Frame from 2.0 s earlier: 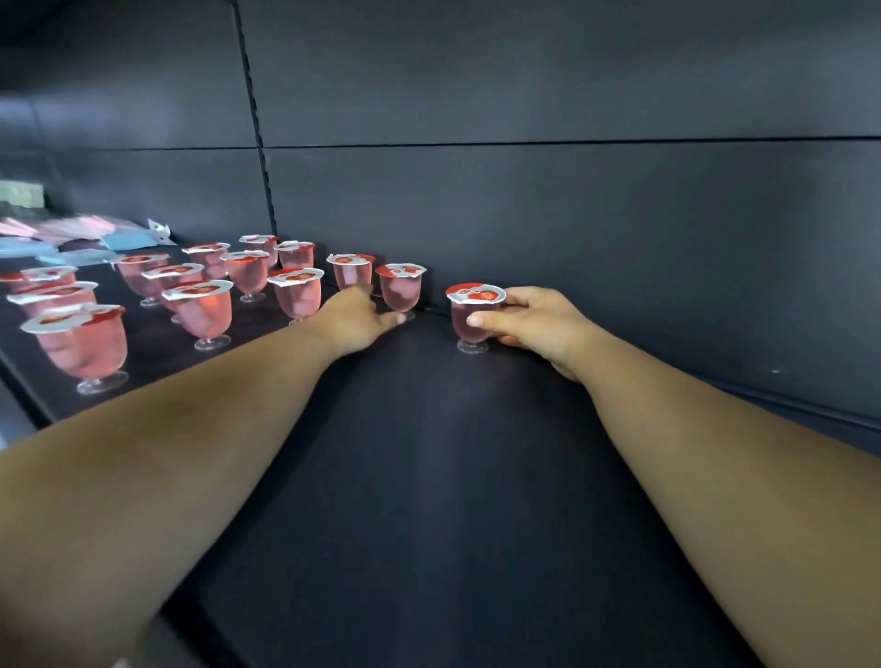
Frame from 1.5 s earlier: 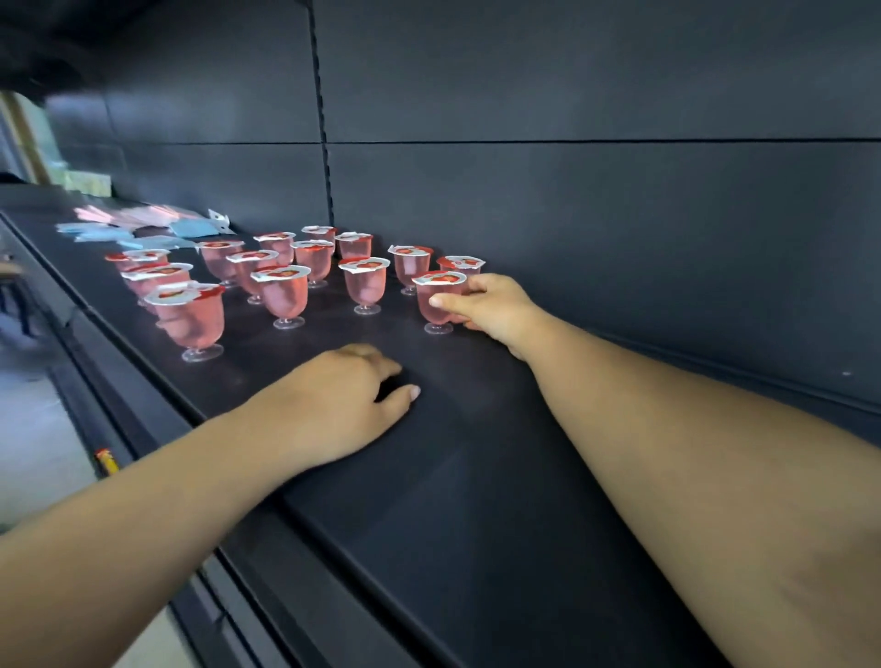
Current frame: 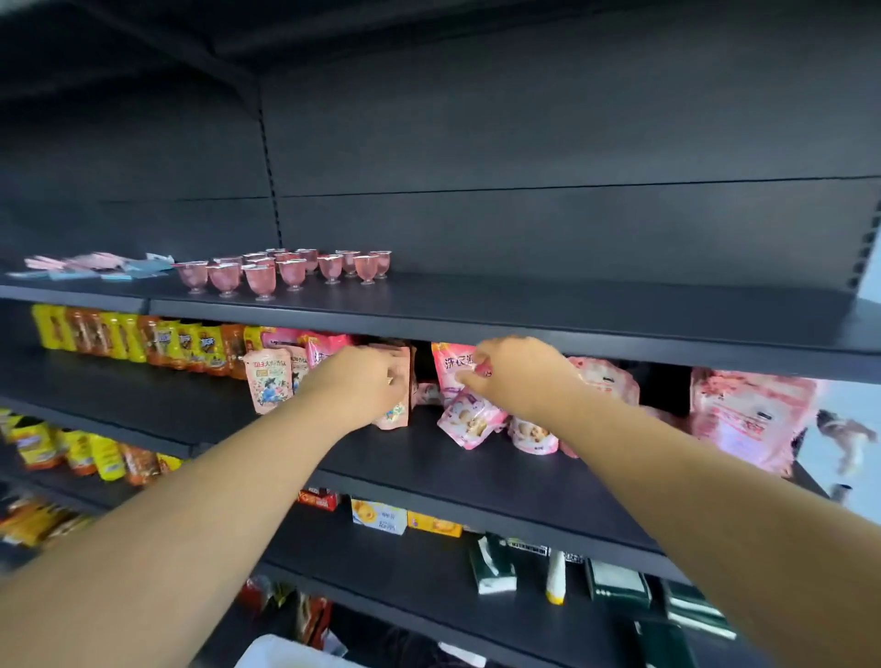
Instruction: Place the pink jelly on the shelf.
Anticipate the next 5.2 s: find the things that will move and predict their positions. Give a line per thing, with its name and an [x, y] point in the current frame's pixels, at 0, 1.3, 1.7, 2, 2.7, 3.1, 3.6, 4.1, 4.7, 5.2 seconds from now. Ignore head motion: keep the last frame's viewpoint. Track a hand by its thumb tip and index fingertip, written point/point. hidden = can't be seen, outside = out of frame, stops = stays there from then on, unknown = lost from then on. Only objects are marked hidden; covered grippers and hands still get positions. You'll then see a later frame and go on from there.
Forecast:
pink jelly cup: hidden outside outside outside outside outside outside outside [343, 506] [288, 311]
pink jelly cup: hidden hidden hidden outside outside outside outside outside [278, 474] [211, 301]
left hand: [391, 368]/[383, 391] outside outside outside outside outside outside outside [261, 474]/[304, 486] [224, 306]/[259, 310]
right hand: [458, 366]/[476, 362] outside outside outside outside outside outside outside [342, 497]/[349, 488] [283, 306]/[291, 297]

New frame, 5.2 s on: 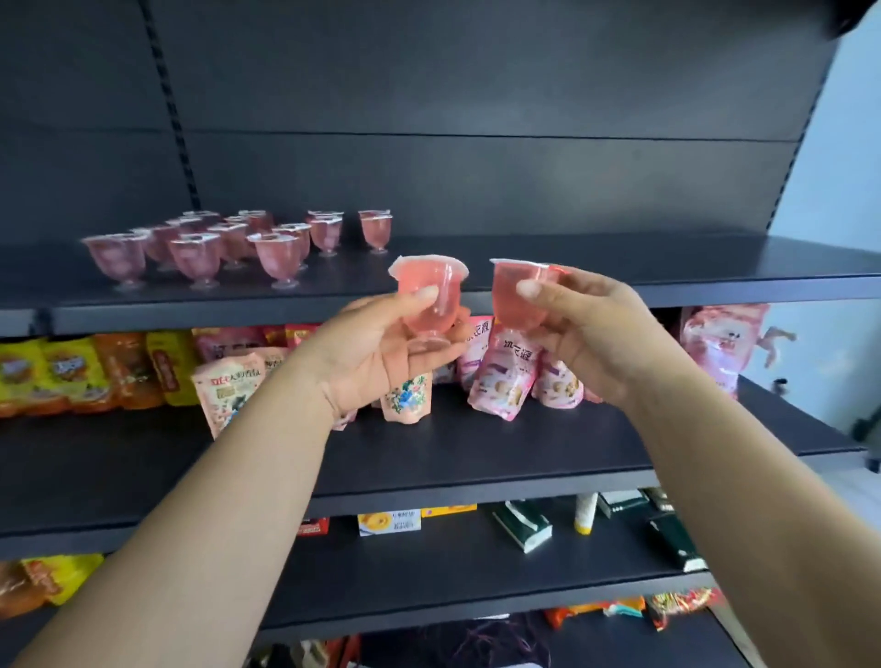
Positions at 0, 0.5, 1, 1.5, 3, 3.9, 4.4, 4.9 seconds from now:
pink jelly cup: [520, 293] [463, 241] [395, 235] [384, 233] hidden hidden hidden hidden
pink jelly cup: [429, 292] [367, 253] [368, 252] [380, 246] hidden hidden hidden hidden
left hand: [444, 298]/[466, 298] [386, 250]/[356, 244] [386, 251]/[331, 246] [389, 247]/[351, 242] outside outside outside outside
right hand: [516, 287]/[510, 273] [451, 235]/[460, 224] [381, 243]/[384, 235] [383, 257]/[377, 246] outside outside outside outside

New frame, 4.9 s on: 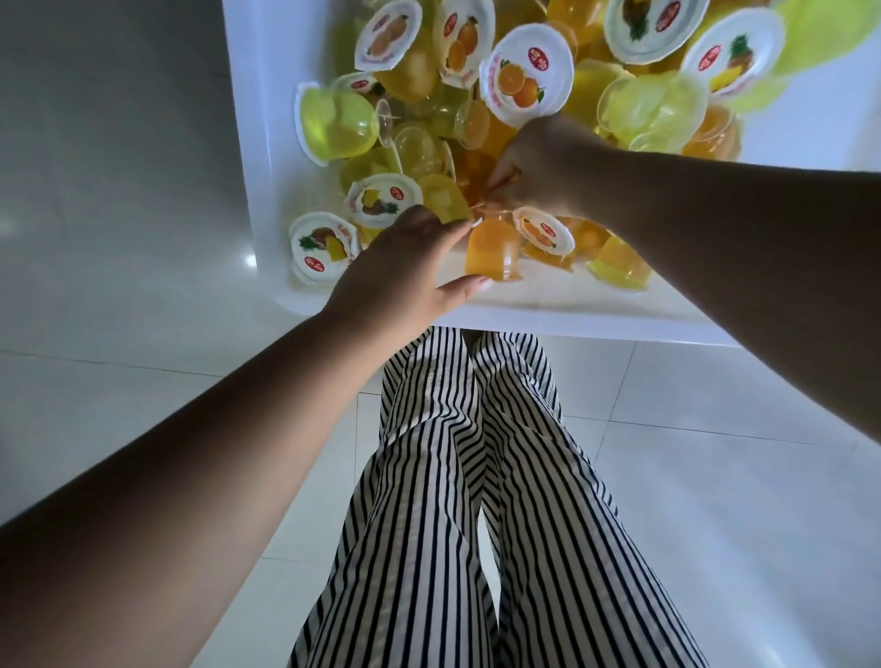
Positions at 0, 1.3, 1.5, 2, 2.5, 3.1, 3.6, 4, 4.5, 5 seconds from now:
pink jelly cup: hidden [644, 146] [659, 183] [659, 166] [645, 173] [614, 229] [630, 255] hidden hidden hidden
pink jelly cup: hidden [680, 253] [680, 253] [680, 253] [680, 253] [665, 271] [703, 293] hidden hidden hidden
left hand: [486, 275]/[474, 203] [643, 126]/[637, 162] [661, 160]/[652, 187] [649, 147]/[647, 177] [639, 152]/[641, 187] [617, 201]/[622, 224] [652, 225]/[642, 238] unknown
right hand: [478, 196]/[478, 186] [768, 92]/[776, 90] [718, 234]/[706, 232] [655, 256]/[638, 248] [671, 241]/[657, 231] [677, 249]/[670, 240] [722, 256]/[712, 208] outside unknown

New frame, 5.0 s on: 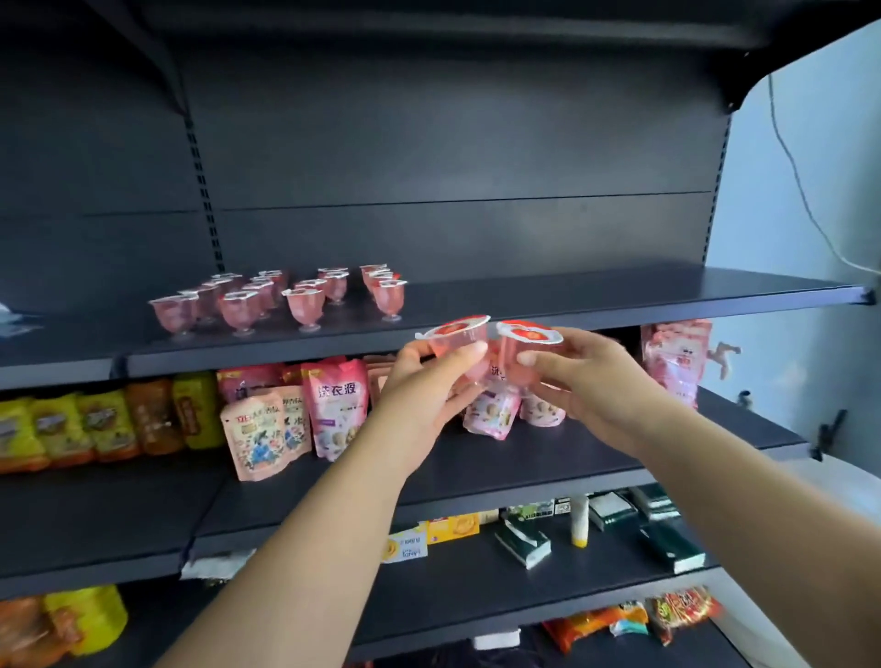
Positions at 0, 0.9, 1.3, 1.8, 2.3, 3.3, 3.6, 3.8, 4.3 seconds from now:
pink jelly cup: [460, 350] [466, 287] [447, 287] [425, 284] [410, 281] [420, 278] stops
pink jelly cup: [524, 354] [509, 278] [460, 275] [415, 274] [411, 274] [429, 271] stops
left hand: [482, 343]/[462, 342] [478, 286]/[452, 285] [465, 288]/[430, 286] [440, 287]/[418, 285] [427, 282]/[400, 283] [461, 297]/[444, 297] [461, 358]/[441, 352] [468, 439]/[444, 431] outside
right hand: [515, 357]/[512, 341] [501, 283]/[501, 277] [460, 278]/[453, 275] [417, 274]/[411, 273] [414, 273]/[411, 270] [465, 271]/[464, 267] [487, 318]/[475, 305] [490, 403]/[474, 389] [495, 627]/[502, 627]

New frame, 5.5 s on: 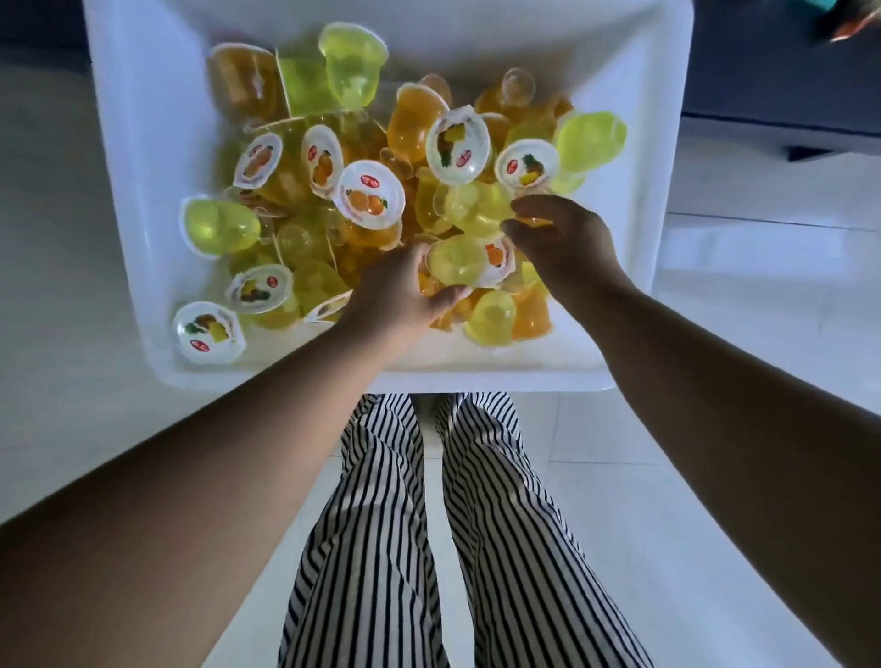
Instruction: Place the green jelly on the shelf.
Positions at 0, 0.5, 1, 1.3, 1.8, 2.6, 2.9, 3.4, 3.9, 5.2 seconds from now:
green jelly cup: [457, 260] [435, 262] [398, 269] [328, 220] hidden hidden hidden hidden hidden hidden
green jelly cup: [478, 207] [478, 207] [472, 212] [537, 159] hidden hidden hidden hidden hidden hidden
left hand: [468, 280]/[435, 240] [441, 264]/[419, 255] [406, 263]/[411, 243] [328, 185]/[354, 201] unknown
right hand: [501, 216]/[506, 198] [524, 208]/[521, 232] [463, 199]/[467, 211] [526, 164]/[519, 169] unknown

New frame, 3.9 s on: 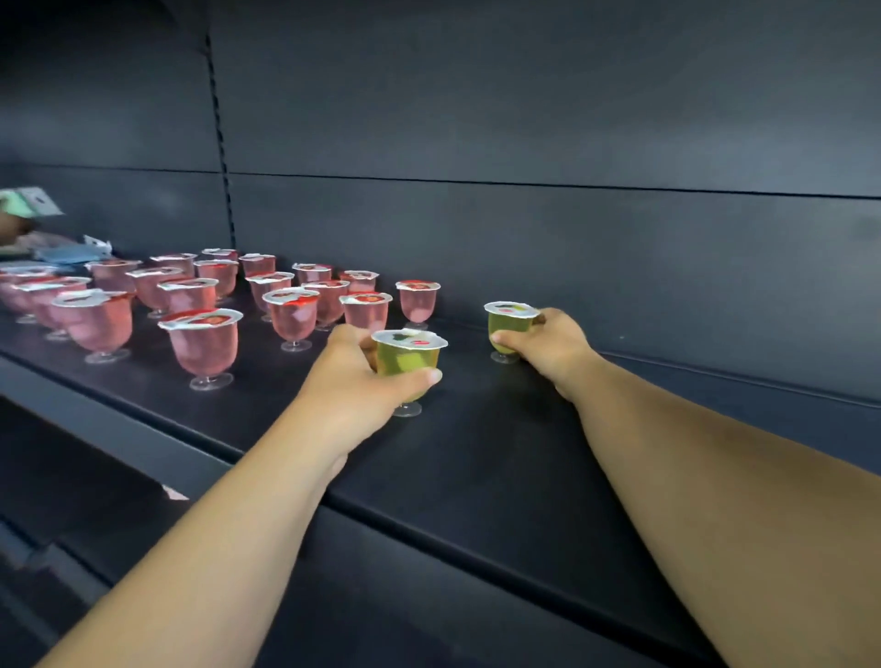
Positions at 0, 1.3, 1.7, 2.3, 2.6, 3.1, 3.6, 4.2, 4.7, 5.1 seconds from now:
green jelly cup: [407, 364] [437, 348] [455, 325] [451, 356] [451, 356] hidden hidden hidden hidden hidden
green jelly cup: [509, 328] [482, 312] [486, 315] [486, 315] [486, 315] hidden hidden hidden hidden hidden
left hand: [438, 367]/[399, 336] [464, 363]/[424, 331] [470, 340]/[452, 317] outside/[353, 595] unknown
right hand: [488, 330]/[504, 324] [473, 323]/[496, 316] [521, 367]/[542, 361] outside unknown

